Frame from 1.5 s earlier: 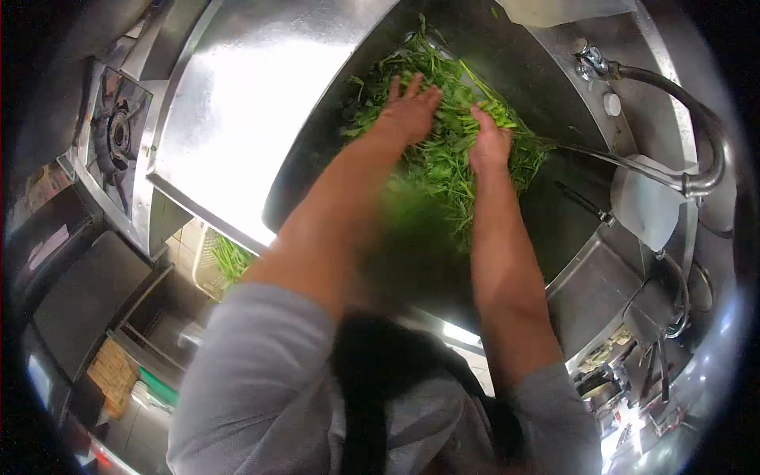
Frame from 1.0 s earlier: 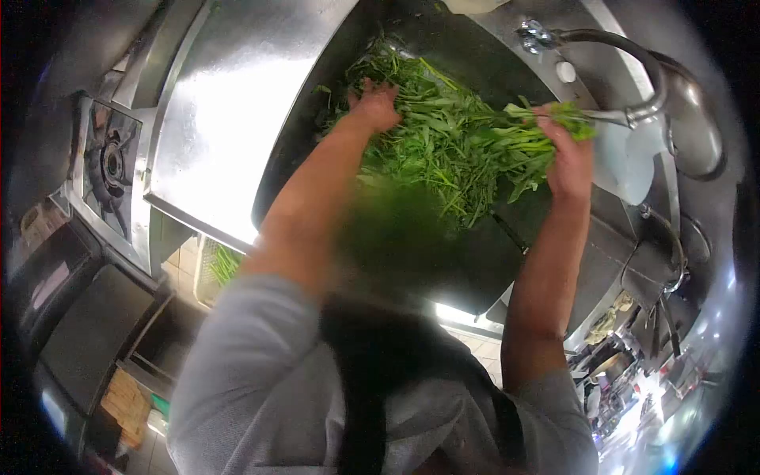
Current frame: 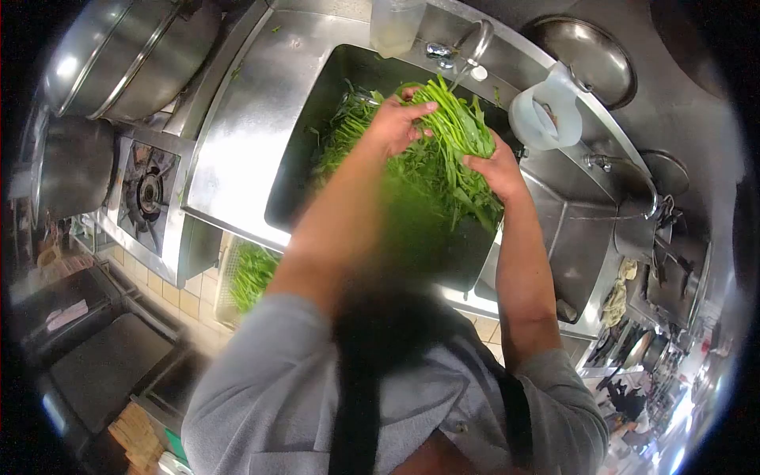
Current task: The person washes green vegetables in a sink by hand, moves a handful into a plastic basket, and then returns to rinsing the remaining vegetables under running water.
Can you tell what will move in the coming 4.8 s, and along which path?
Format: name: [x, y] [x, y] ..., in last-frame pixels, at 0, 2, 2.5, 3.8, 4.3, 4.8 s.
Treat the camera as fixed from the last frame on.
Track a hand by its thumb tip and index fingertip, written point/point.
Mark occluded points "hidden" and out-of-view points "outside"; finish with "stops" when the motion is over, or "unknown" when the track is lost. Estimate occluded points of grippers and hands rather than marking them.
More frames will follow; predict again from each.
bunch of leafy green stalks: [457, 133] [468, 162] [490, 151] [413, 132] [406, 133] [424, 124]
left hand: [435, 104]/[427, 90] [470, 115]/[470, 110] [425, 175]/[415, 150] [419, 119]/[411, 101] [397, 100]/[394, 96] [424, 105]/[415, 92]
right hand: [463, 155]/[467, 127] [492, 195]/[494, 163] [498, 181]/[519, 155] [446, 85]/[445, 87] [472, 67]/[467, 73] [450, 66]/[446, 70]

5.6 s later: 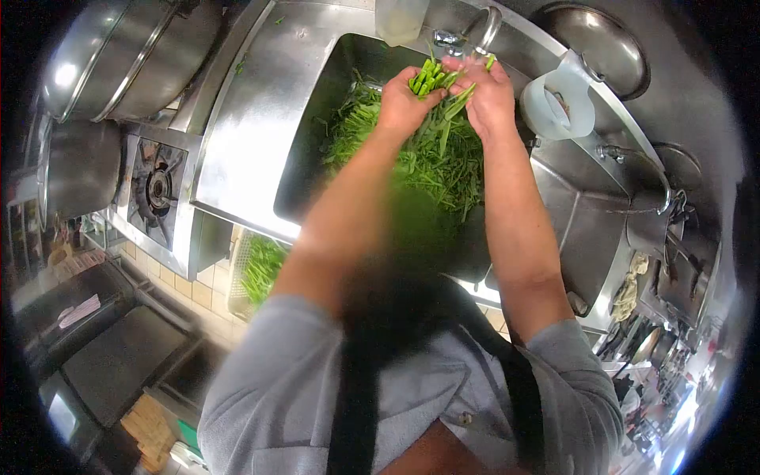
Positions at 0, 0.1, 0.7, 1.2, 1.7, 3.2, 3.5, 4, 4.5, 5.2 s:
bunch of leafy green stalks: [439, 113] [437, 114] [408, 123] [416, 125] [435, 128] [439, 157] [413, 165] [449, 165] [447, 133] [458, 112]
left hand: [444, 91]/[429, 78] [434, 97]/[421, 84] [402, 87]/[390, 78] [412, 93]/[399, 83] [437, 107]/[421, 92] [434, 126]/[420, 122] [421, 141]/[397, 130] [435, 124]/[413, 110] [442, 100]/[434, 88] [459, 67]/[453, 63]
right hand: [472, 58]/[469, 56] [484, 56]/[483, 54] [429, 105]/[434, 103] [446, 100]/[442, 98] [441, 86]/[445, 88] [482, 132]/[477, 130] [526, 187]/[519, 185] [500, 177]/[500, 176] [464, 115]/[470, 105] [486, 82]/[484, 81]

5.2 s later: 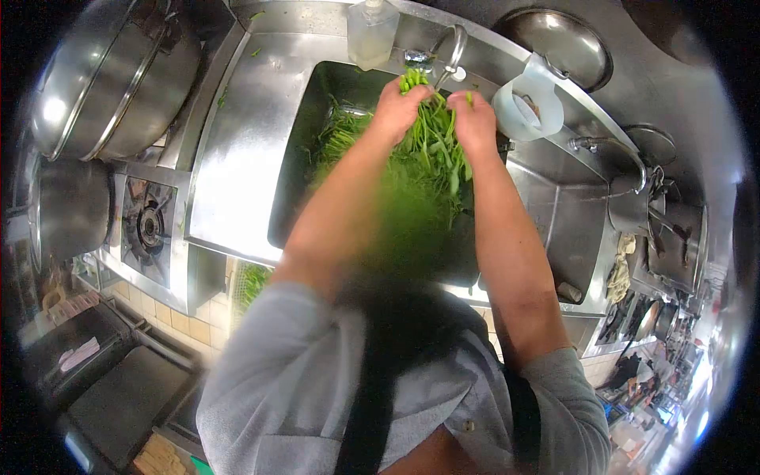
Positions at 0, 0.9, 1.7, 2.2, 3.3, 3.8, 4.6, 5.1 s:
bunch of leafy green stalks: [433, 128] [415, 129] [414, 134] [415, 137] [419, 141] [427, 144] stops
left hand: [431, 86]/[425, 82] [408, 93]/[418, 80] [407, 100]/[408, 95] [430, 104]/[416, 89] [427, 101]/[422, 98] [426, 99]/[422, 96] [413, 92]/[414, 94] [420, 104]/[419, 98]
right hand: [456, 96]/[455, 95] [454, 113]/[463, 107] [452, 100]/[451, 105] [455, 96]/[467, 88] [438, 111]/[438, 106] [442, 108]/[442, 107] [466, 98]/[464, 98] [438, 116]/[441, 112]

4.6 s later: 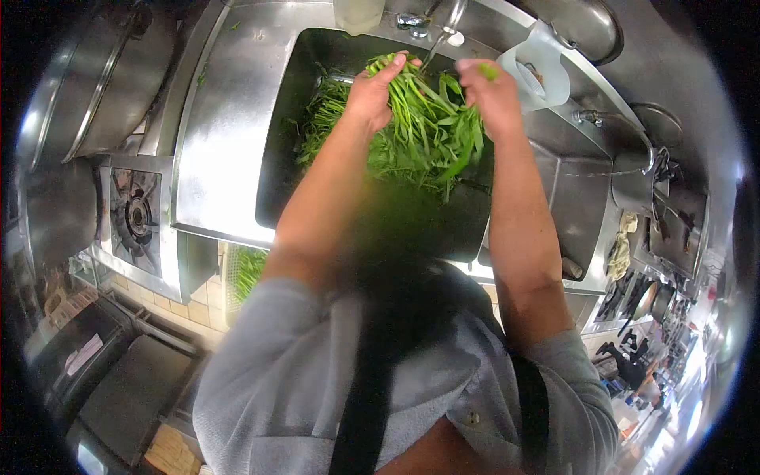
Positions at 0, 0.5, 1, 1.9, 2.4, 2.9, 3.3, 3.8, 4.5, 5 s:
left hand: [406, 56]/[407, 58] [415, 69]/[413, 63] [390, 63]/[394, 58] [434, 63]/[428, 54] [427, 64]/[420, 59] [419, 57]/[412, 55] [421, 60]/[416, 58] [405, 56]/[403, 53] [426, 64]/[422, 63] [407, 56]/[408, 58]
right hand: [467, 62]/[463, 63] [434, 81]/[438, 77] [510, 59]/[503, 62] [440, 74]/[436, 75] [444, 78]/[448, 74] [449, 74]/[445, 72] [454, 74]/[452, 73] [447, 81]/[452, 82] [429, 89]/[433, 83] [479, 65]/[470, 62]

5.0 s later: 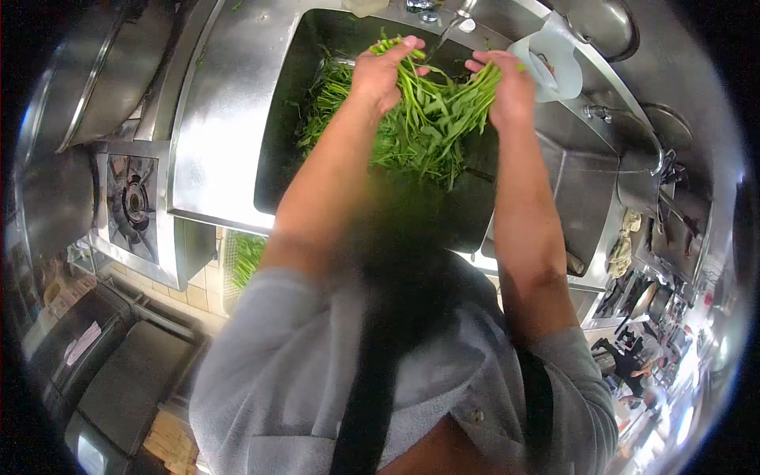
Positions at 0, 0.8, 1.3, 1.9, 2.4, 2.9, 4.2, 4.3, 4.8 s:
bunch of leafy green stalks: [442, 102] [449, 102] [443, 106] [437, 121] [433, 122] [443, 115] [451, 114] [456, 106] [445, 116]
left hand: [417, 38]/[418, 42] [410, 27]/[420, 31] [443, 42]/[447, 47] [429, 56]/[439, 51] [434, 57]/[446, 60] [418, 42]/[431, 42] [412, 46]/[421, 47] [388, 45]/[398, 42] [419, 48]/[431, 47]
right hand: [492, 52]/[482, 49] [476, 57]/[468, 55] [445, 70]/[450, 62] [439, 84]/[443, 76] [436, 79]/[437, 72] [456, 67]/[454, 70] [487, 68]/[482, 67] [511, 71]/[504, 68] [443, 80]/[448, 83]

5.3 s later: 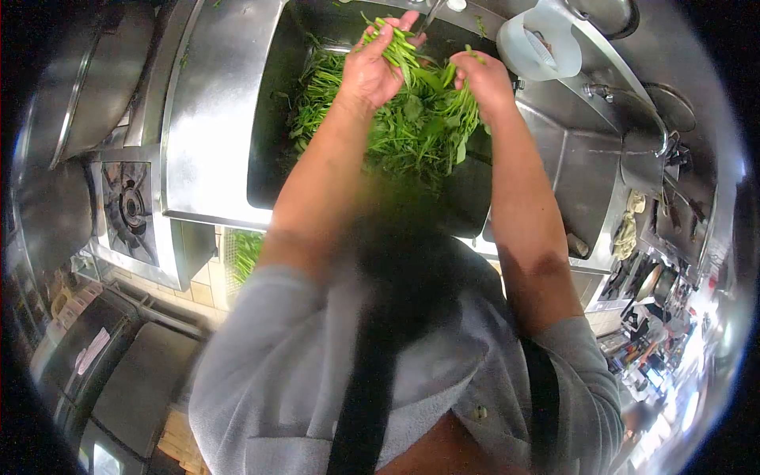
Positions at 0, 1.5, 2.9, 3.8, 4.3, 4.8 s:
bunch of leafy green stalks: [442, 97] [479, 122] [430, 88] [281, 221] [258, 261] [263, 250]
left hand: [387, 21]/[399, 21] [448, 39]/[446, 36] [358, 132]/[351, 103] [278, 239]/[255, 228] [260, 272]/[233, 286] [252, 275]/[225, 290]
right hand: [455, 53]/[452, 59] [471, 81]/[473, 82] [449, 36]/[444, 35] [497, 172]/[481, 147] [505, 194]/[500, 180] [488, 196]/[488, 183]

